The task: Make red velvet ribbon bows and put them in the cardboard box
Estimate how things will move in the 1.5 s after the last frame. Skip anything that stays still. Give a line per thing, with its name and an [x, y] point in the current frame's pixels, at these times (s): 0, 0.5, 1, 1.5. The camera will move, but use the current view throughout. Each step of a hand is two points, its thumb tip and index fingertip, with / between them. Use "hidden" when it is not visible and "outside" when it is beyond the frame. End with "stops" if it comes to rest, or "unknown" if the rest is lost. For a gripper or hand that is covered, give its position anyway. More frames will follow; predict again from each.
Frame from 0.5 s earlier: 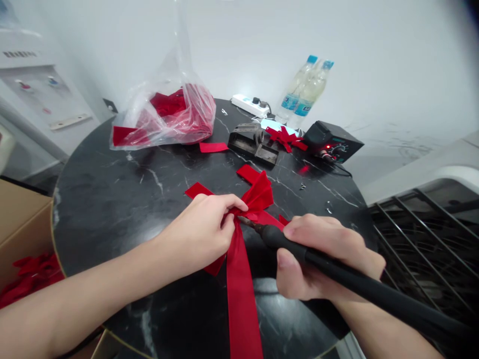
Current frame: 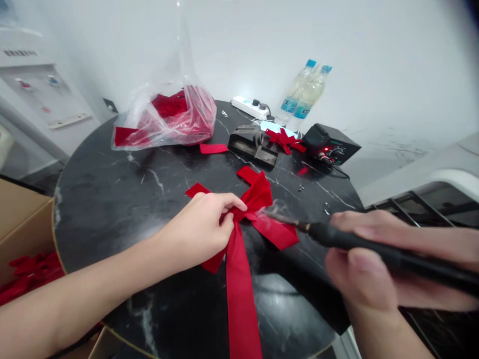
black soldering iron: [330, 176] [331, 141] [298, 136] [279, 133]

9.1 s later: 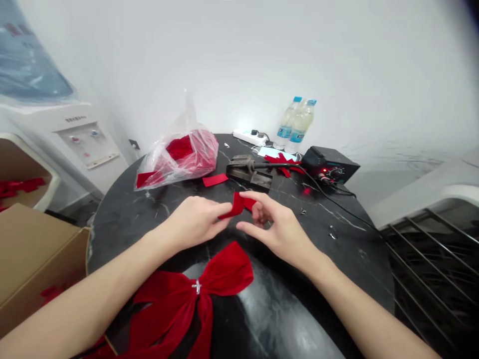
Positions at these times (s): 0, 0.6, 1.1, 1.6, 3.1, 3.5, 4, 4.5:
short red velvet strip: [234, 206] [248, 215] [249, 212] [250, 223] [250, 227] [250, 227] [247, 227] [245, 222]
left hand: [231, 220]/[230, 219] [242, 230]/[245, 209] [244, 219]/[244, 209] [241, 225]/[247, 218] [244, 227]/[250, 226] [244, 227]/[249, 228] [238, 223]/[240, 231] [248, 229]/[247, 232]
right hand: [240, 227]/[242, 189] [251, 224]/[253, 221] [252, 215]/[255, 210] [249, 233]/[243, 219] [247, 235]/[243, 231] [246, 236]/[244, 233] [248, 239]/[246, 228] [249, 234]/[248, 228]

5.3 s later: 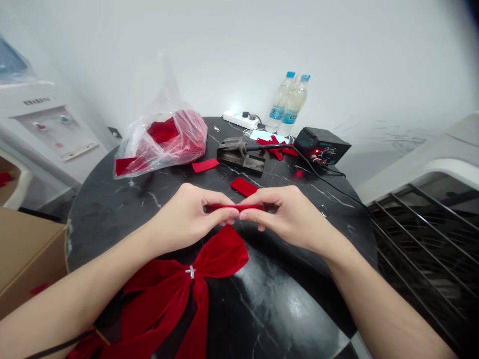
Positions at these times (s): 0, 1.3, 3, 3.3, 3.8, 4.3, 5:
red velvet bow with white tie: [191, 276] [191, 276] [189, 280] [166, 338] [199, 313] [219, 255] [221, 252]
short red velvet strip: [238, 207] [238, 213] [276, 243] [308, 256] [254, 301] [258, 248] [230, 246]
left hand: [240, 210]/[240, 220] [239, 220]/[242, 224] [183, 288]/[185, 272] [184, 275]/[191, 299] [201, 336]/[234, 227] [226, 235]/[225, 228] [224, 239]/[222, 246]
right hand: [239, 217]/[236, 215] [240, 222]/[238, 223] [281, 258]/[287, 273] [302, 274]/[292, 278] [259, 323]/[256, 335] [273, 258]/[269, 258] [228, 250]/[229, 280]

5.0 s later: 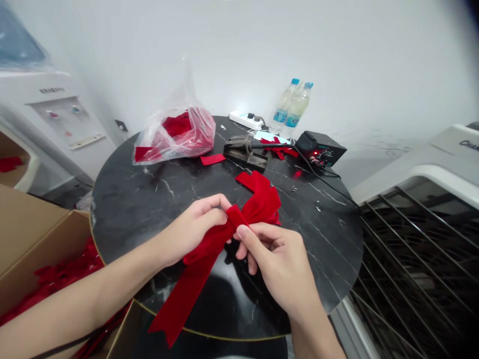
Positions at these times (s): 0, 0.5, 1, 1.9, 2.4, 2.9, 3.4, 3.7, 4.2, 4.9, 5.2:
red velvet bow with white tie: [231, 225] [232, 224] [236, 225] [234, 224] [235, 225] [236, 224] [241, 232] [241, 229] [244, 229] [244, 236] [242, 249]
short red velvet strip: [239, 220] [237, 216] [239, 218] [239, 217] [239, 216] [240, 217] [243, 227] [241, 223] [243, 223] [244, 231] [242, 246]
left hand: [234, 216]/[232, 221] [240, 207]/[223, 215] [238, 210]/[228, 217] [238, 207]/[230, 208] [238, 208]/[232, 207] [239, 210]/[229, 202] [236, 226]/[230, 215] [236, 221]/[235, 216] [238, 231]/[228, 224] [239, 233]/[229, 216] [242, 246]/[244, 231]
right hand: [238, 223]/[237, 248] [242, 226]/[237, 236] [243, 230]/[242, 232] [242, 229]/[245, 236] [243, 227]/[246, 238] [246, 229]/[248, 240] [248, 231]/[260, 241] [245, 225]/[258, 238] [250, 225]/[259, 238] [250, 236]/[263, 241] [248, 248]/[264, 250]

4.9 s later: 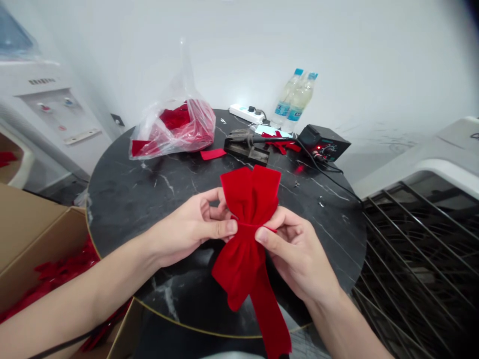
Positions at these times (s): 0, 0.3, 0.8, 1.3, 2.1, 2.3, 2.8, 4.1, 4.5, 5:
red velvet bow with white tie: [248, 234] [247, 247] [248, 236] [251, 232] [246, 251] [243, 243] [239, 228] [236, 241] [232, 245] [231, 253]
short red velvet strip: [248, 228] [247, 244] [247, 232] [250, 227] [243, 245] [243, 232] [241, 221] [241, 237] [237, 239] [239, 242]
left hand: [243, 230]/[232, 213] [246, 244]/[248, 228] [243, 233]/[240, 236] [250, 239]/[244, 231] [252, 239]/[245, 244] [249, 230]/[242, 226] [248, 219]/[243, 225] [246, 237]/[242, 210] [245, 245]/[240, 209] [248, 253]/[245, 215]
right hand: [254, 234]/[267, 238] [253, 246]/[269, 248] [251, 235]/[266, 241] [255, 231]/[259, 241] [276, 272]/[261, 275] [265, 296]/[248, 295] unknown

